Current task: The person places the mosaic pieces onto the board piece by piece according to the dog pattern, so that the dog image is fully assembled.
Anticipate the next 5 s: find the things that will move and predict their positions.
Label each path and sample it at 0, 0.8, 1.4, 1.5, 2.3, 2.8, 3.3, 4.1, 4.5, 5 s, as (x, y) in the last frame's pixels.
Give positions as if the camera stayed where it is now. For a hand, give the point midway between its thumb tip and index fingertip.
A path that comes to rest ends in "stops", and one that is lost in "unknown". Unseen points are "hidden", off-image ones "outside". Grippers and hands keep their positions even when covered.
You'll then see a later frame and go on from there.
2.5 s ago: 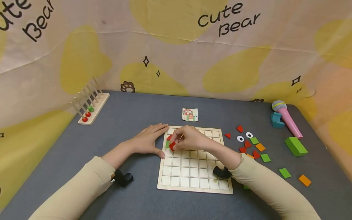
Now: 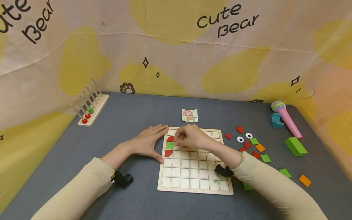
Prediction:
white eye disc: (240, 139) (240, 139) (240, 139) (240, 140) (228, 133) (203, 133) (183, 135) (178, 139) stops
right hand: (174, 144) (226, 129) (236, 139) (237, 140) (224, 132) (200, 131) (180, 134) (175, 137) stops

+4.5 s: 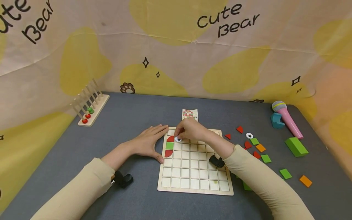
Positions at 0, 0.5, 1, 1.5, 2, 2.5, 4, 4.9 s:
white eye disc: (250, 136) (250, 136) (250, 136) (250, 136) (250, 136) (249, 135) (202, 131) (193, 139)
right hand: (175, 137) (175, 136) (204, 121) (237, 121) (247, 134) (247, 136) (200, 130) (191, 138)

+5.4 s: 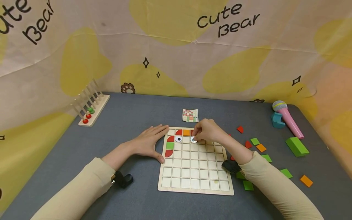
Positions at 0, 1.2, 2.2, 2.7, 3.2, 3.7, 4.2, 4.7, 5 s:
red triangle tile: (229, 136) (229, 136) (228, 135) (219, 131) (200, 131) (187, 136) (186, 139) stops
right hand: (191, 139) (222, 128) (227, 137) (217, 134) (198, 133) (184, 137) (182, 140) stops

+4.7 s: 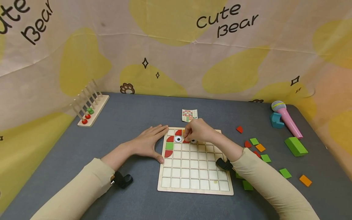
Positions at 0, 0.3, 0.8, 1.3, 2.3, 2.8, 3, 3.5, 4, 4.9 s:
red quarter-circle tile: (239, 130) (239, 130) (239, 130) (239, 130) (240, 130) (239, 129) (236, 126) (222, 123) (198, 131) (178, 146)
right hand: (183, 141) (183, 141) (187, 134) (217, 121) (238, 129) (237, 128) (234, 125) (220, 122) (196, 131) (176, 144)

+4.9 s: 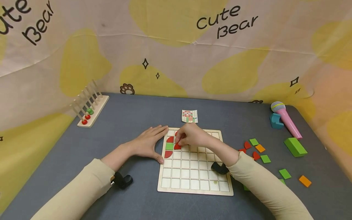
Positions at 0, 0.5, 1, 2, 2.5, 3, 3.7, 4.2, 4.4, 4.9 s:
red quarter-circle tile: (243, 150) (243, 150) (243, 150) (243, 150) (243, 150) (243, 150) (241, 148) (223, 141) (214, 139) (196, 141)
right hand: (176, 144) (176, 146) (176, 147) (205, 132) (233, 144) (240, 154) (238, 151) (221, 144) (210, 142) (192, 144)

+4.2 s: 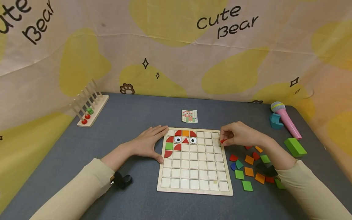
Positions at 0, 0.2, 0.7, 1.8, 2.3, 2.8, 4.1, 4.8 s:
red quarter-circle tile: (223, 141) (214, 139) (196, 141) (178, 153) stops
red quarter-circle tile: (248, 148) (248, 148) (248, 148) (248, 148) (248, 148) (248, 148) (248, 148) (245, 140)
right hand: (220, 144) (210, 142) (192, 144) (174, 153) (174, 154) (185, 140) (244, 146) (241, 143)

